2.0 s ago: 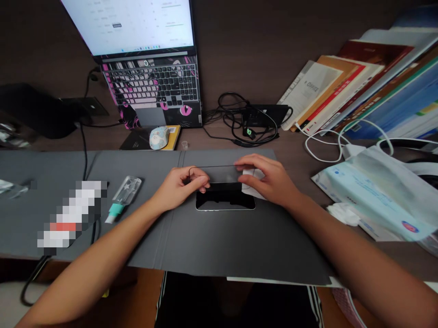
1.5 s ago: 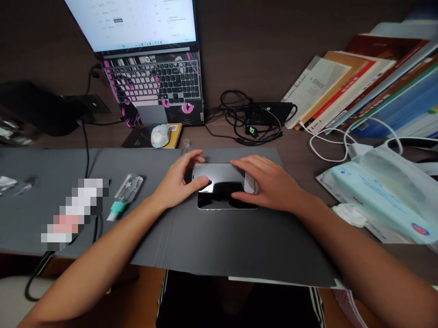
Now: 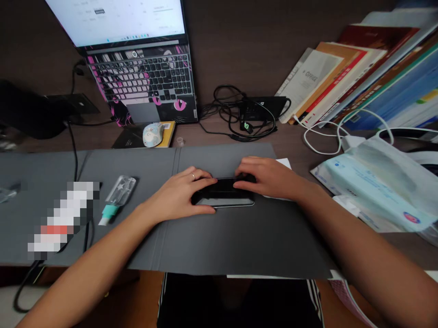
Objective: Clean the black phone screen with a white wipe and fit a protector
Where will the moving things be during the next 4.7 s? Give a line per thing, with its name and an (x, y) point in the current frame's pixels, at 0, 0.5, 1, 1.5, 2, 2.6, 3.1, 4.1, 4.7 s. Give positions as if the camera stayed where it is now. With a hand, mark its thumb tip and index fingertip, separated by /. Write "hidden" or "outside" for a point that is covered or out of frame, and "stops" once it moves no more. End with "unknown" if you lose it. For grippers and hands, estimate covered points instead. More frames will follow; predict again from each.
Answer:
clear screen protector with black border: (223, 190) (223, 191) (223, 191) (222, 192) (219, 192) (221, 192) (209, 199) stops
white wipe: (282, 168) (282, 168) (282, 168) (282, 168) (282, 168) (282, 168) (282, 168) (282, 168) (271, 183)
right hand: (234, 185)/(239, 180) (233, 185)/(238, 180) (233, 186)/(238, 181) (233, 186)/(238, 181) (231, 190)/(225, 189) (235, 192)/(230, 199) (242, 189)/(237, 196) (222, 192)/(208, 188) (268, 180)/(264, 174)

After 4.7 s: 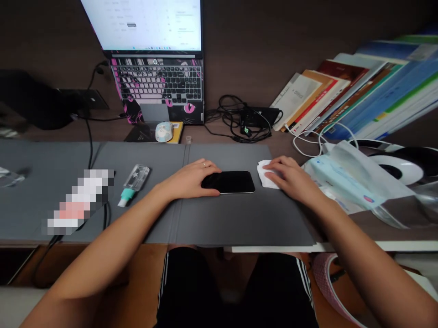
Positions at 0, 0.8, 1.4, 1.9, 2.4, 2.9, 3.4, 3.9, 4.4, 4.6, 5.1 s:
white wipe: (270, 174) (241, 181) (235, 177) (221, 178) (225, 177) (224, 181) (224, 178) (223, 184) (220, 182) (229, 183) (230, 186)
left hand: (219, 192)/(222, 174) (201, 176)/(208, 173) (203, 172)/(207, 173) (206, 169)/(207, 173) (210, 163)/(208, 174) (212, 167)/(208, 174) (214, 165)/(207, 174) (213, 163)/(206, 174) stops
right hand: (266, 173)/(262, 169) (236, 178)/(237, 182) (230, 178)/(226, 182) (220, 203)/(209, 182) (221, 201)/(214, 186) (219, 205)/(214, 186) (217, 202)/(214, 185) (217, 200)/(217, 189) (217, 201)/(216, 190) (218, 197)/(223, 190) (221, 209)/(223, 194)

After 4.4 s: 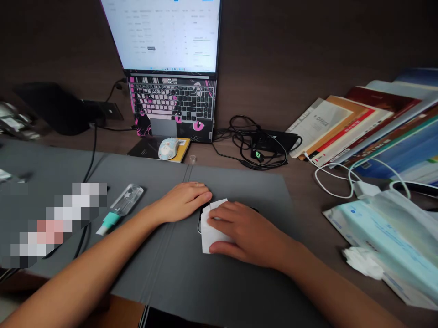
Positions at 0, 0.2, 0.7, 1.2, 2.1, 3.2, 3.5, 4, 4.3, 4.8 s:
white wipe: (216, 227) (226, 231) (227, 237) (215, 232) (239, 234) (250, 233) (255, 240) (256, 234) (245, 232) (236, 234)
right hand: (210, 250)/(212, 230) (212, 244)/(221, 232) (213, 265)/(220, 238) (212, 264)/(210, 233) (221, 219)/(227, 224) (240, 217)/(240, 221) (241, 220)/(243, 225) (247, 220)/(245, 223) (238, 218)/(237, 222) (229, 226)/(225, 223)

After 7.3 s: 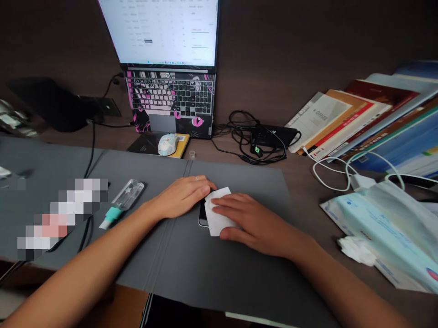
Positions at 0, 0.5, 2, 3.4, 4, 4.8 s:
white wipe: (220, 212) (241, 220) (244, 222) (260, 214) (240, 212) (256, 220)
right hand: (219, 234)/(211, 212) (225, 212)/(233, 215) (227, 212)/(233, 217) (250, 206)/(253, 212) (228, 202)/(232, 208) (244, 210)/(252, 216)

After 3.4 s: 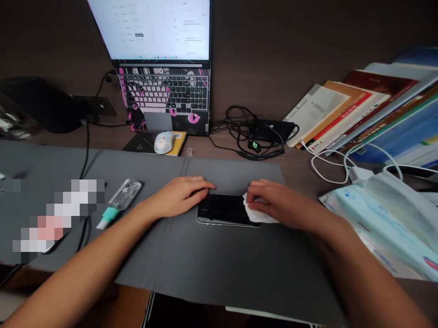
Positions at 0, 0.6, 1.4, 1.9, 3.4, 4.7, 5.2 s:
white wipe: (259, 210) (238, 208) (256, 215) (210, 212) (224, 206) (239, 196) (254, 210)
left hand: (206, 191)/(216, 188) (205, 184)/(215, 184) (200, 182)/(207, 188) (199, 175)/(206, 180) (204, 185)/(210, 186) (204, 185)/(209, 181) (205, 186)/(209, 185)
right hand: (248, 201)/(252, 207) (227, 198)/(231, 204) (242, 205)/(250, 211) (205, 203)/(207, 208) (220, 223)/(213, 202) (237, 193)/(236, 196) (249, 214)/(250, 212)

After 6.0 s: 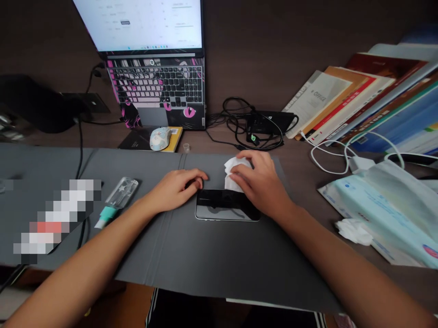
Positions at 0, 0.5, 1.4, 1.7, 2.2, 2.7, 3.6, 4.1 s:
clear screen protector with black border: (226, 205) (226, 205) (206, 200) (207, 200) (206, 200) (204, 200) (205, 165) (202, 160)
left hand: (200, 181)/(206, 182) (192, 179)/(203, 182) (192, 180)/(206, 178) (192, 180)/(207, 178) (192, 179)/(207, 177) (194, 178)/(207, 177) (204, 191)/(204, 151) (199, 176)/(194, 155)
right hand: (234, 173)/(232, 174) (224, 185)/(220, 174) (192, 221)/(202, 193) (193, 221)/(203, 193) (196, 219)/(204, 195) (195, 216)/(203, 193) (207, 167)/(213, 131) (229, 173)/(227, 160)

